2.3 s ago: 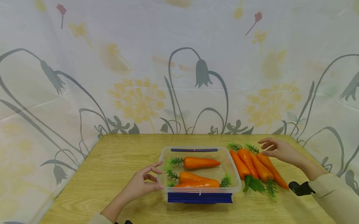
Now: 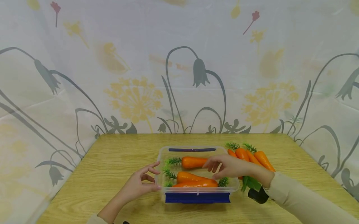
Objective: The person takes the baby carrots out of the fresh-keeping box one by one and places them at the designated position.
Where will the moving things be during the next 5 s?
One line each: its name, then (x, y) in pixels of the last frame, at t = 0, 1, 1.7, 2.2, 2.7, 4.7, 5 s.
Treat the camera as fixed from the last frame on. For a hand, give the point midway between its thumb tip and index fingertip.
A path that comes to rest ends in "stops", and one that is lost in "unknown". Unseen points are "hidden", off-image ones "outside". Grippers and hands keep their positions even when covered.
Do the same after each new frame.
orange toy carrot with green top: (198, 184) (198, 183) (203, 173) (220, 161) (244, 158) (280, 171) (280, 171)
right hand: (208, 173) (205, 182) (214, 171) (231, 163) (254, 162) (284, 170) (284, 170)

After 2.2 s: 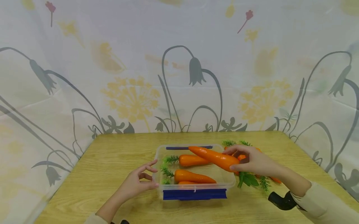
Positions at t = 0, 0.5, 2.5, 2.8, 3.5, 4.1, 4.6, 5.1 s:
orange toy carrot with green top: (217, 158) (240, 154) (276, 167) stops
right hand: (227, 160) (249, 158) (279, 166) (279, 166) (267, 151) (252, 140) (240, 138) (226, 139)

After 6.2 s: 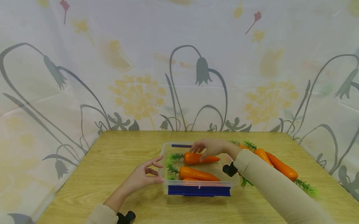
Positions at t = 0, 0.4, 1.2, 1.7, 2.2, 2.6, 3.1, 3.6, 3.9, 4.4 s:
orange toy carrot with green top: (200, 159) (203, 166) (206, 160) (210, 157) (223, 153) (236, 156) (253, 165) (271, 167) (281, 166) (292, 161)
right hand: (196, 155) (194, 163) (198, 156) (202, 150) (216, 145) (228, 149) (245, 155) (262, 155) (272, 154) (282, 149)

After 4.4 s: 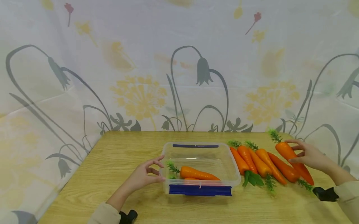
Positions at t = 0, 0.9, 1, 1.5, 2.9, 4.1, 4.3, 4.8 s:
right hand: (284, 149) (286, 159) (285, 160) (286, 154) (254, 136) (214, 135) (208, 137) (195, 151)

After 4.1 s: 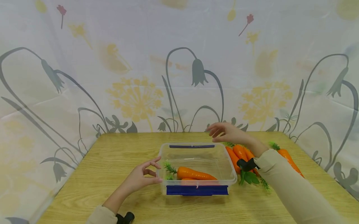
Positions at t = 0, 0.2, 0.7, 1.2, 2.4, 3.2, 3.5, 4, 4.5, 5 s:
orange toy carrot with green top: (195, 175) (195, 175) (195, 175) (195, 174) (199, 163) (210, 151) (215, 147) (227, 144) (241, 145) (260, 146)
right hand: (210, 135) (204, 137) (191, 151) (189, 170) (195, 161) (207, 148) (213, 144) (226, 141) (240, 141) (258, 143)

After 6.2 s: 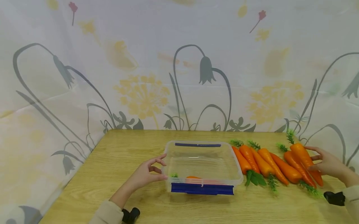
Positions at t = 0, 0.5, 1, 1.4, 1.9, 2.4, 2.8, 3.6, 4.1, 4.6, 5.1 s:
orange toy carrot with green top: (306, 162) (303, 163) (300, 164) stops

